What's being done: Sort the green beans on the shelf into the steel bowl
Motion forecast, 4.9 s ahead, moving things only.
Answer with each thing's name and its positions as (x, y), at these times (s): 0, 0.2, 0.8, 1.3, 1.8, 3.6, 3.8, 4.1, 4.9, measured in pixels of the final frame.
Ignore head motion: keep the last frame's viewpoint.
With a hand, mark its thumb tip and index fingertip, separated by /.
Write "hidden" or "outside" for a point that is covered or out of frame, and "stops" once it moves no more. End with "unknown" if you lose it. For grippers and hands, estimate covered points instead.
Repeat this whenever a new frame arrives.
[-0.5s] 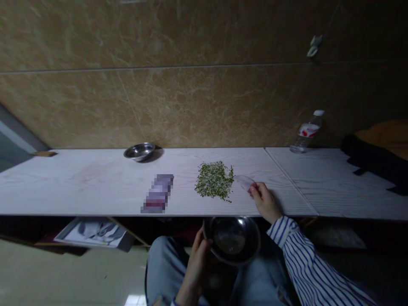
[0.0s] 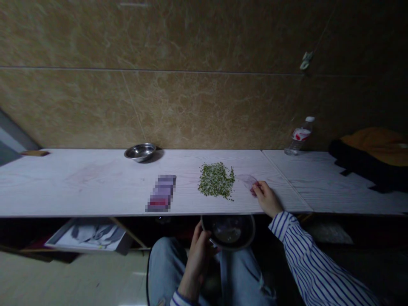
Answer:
clear plastic scraper: (247, 183) (249, 183) (250, 185) (241, 182) (230, 184) (234, 190) (233, 196) (230, 196) (234, 182)
left hand: (211, 230)/(207, 218) (207, 231)/(203, 221) (203, 233)/(199, 224) (211, 230)/(203, 221) (206, 228)/(201, 222) (211, 230)/(203, 223) stops
right hand: (253, 185)/(253, 187) (252, 185)/(254, 189) (253, 186)/(254, 190) (247, 185)/(246, 187) (238, 184)/(236, 184) (240, 189)/(237, 189) (239, 194)/(237, 196) (236, 194)/(233, 195) (239, 182)/(236, 182)

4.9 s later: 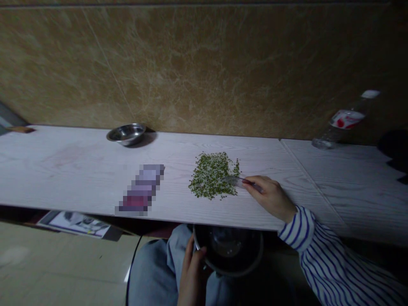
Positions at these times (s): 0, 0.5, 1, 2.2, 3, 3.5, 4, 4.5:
clear plastic scraper: (237, 182) (231, 186) (234, 188) (247, 203) (241, 205) (237, 204) (231, 205) (223, 213)
right hand: (244, 183)/(240, 183) (241, 189)/(236, 188) (242, 191)/(239, 190) (259, 206)/(254, 205) (251, 208)/(247, 207) (248, 206)/(242, 206) (242, 207)/(237, 207) (235, 217)/(230, 216)

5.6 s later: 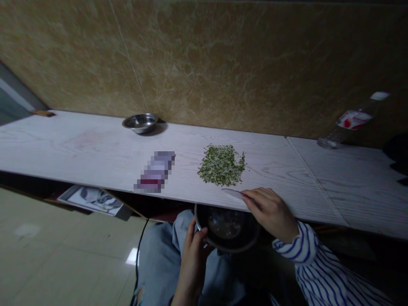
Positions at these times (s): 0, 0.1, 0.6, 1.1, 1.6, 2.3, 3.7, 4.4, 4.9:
clear plastic scraper: (233, 194) (235, 193) (231, 184) (232, 176) (235, 189) (236, 198) (234, 195) (230, 198) (221, 202)
right hand: (245, 198)/(239, 196) (245, 197)/(242, 195) (240, 187)/(235, 184) (240, 180)/(235, 179) (245, 192)/(239, 191) (247, 199)/(240, 198) (245, 198)/(240, 196) (240, 200)/(236, 199) (232, 204)/(227, 202)

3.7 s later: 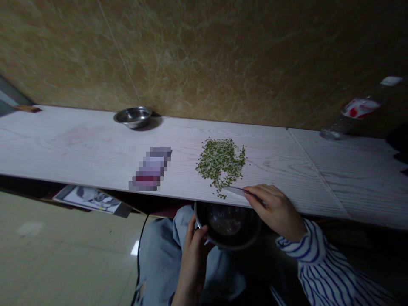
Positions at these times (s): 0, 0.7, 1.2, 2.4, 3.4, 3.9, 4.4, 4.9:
large steel bowl: (227, 223) (227, 223) (220, 222) (217, 221) (213, 220) stops
clear plastic scraper: (235, 191) (231, 194) (221, 198) (221, 182) (218, 184) (216, 186) (222, 190) (215, 187)
left hand: (205, 223)/(200, 210) (206, 224)/(200, 208) (197, 224)/(191, 208) (194, 223)/(189, 209) (191, 223)/(186, 208) (190, 224)/(185, 209) (192, 223)/(187, 209) (189, 224)/(184, 209)
right hand: (246, 194)/(241, 192) (241, 196)/(236, 195) (233, 200)/(227, 199) (232, 184)/(226, 183) (228, 186)/(222, 185) (227, 188)/(221, 185) (234, 191)/(227, 190) (225, 189)/(220, 187)

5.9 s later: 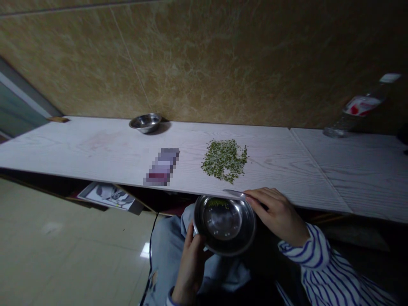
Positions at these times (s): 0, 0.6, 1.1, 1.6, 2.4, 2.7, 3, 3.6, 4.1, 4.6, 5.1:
large steel bowl: (224, 223) (230, 229) (232, 231) (237, 226) (235, 225) (234, 225) (238, 222) stops
clear plastic scraper: (235, 194) (256, 187) (256, 171) (264, 140) (253, 143) (250, 147) (248, 151) (243, 156) (239, 162) (235, 167) (235, 168)
left hand: (205, 229)/(200, 214) (209, 232)/(206, 216) (207, 235)/(202, 220) (214, 226)/(206, 211) (211, 229)/(202, 216) (211, 228)/(201, 216) (218, 222)/(209, 208) (212, 223)/(201, 211) stops
right hand: (248, 198)/(242, 196) (269, 192)/(262, 190) (268, 173)/(261, 172) (271, 143)/(268, 142) (260, 144)/(255, 144) (256, 148)/(252, 147) (254, 153)/(250, 152) (247, 159)/(244, 159) (245, 164)/(241, 164) (243, 169)/(239, 170) (243, 169)/(240, 170)

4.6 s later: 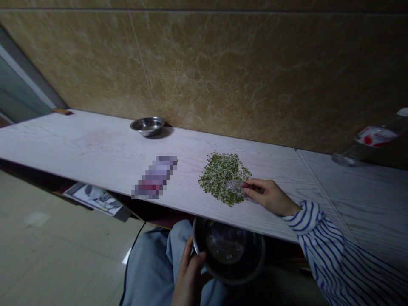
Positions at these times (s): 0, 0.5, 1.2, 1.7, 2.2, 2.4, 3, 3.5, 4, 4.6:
large steel bowl: (229, 248) (229, 248) (230, 250) (235, 254) (236, 255) stops
clear plastic scraper: (235, 186) (235, 187) (255, 192) (264, 191) (266, 191) (261, 194) (257, 197) (257, 201) (250, 205) (252, 194)
left hand: (203, 248)/(193, 229) (203, 250)/(193, 230) (202, 252)/(195, 233) (207, 255)/(198, 235) (209, 256)/(200, 236) stops
right hand: (244, 190)/(240, 189) (244, 190)/(240, 189) (260, 195)/(257, 193) (272, 196)/(270, 193) (274, 196)/(271, 194) (270, 197)/(267, 196) (266, 201)/(263, 198) (266, 203)/(263, 202) (260, 207)/(254, 205) (261, 197)/(255, 194)

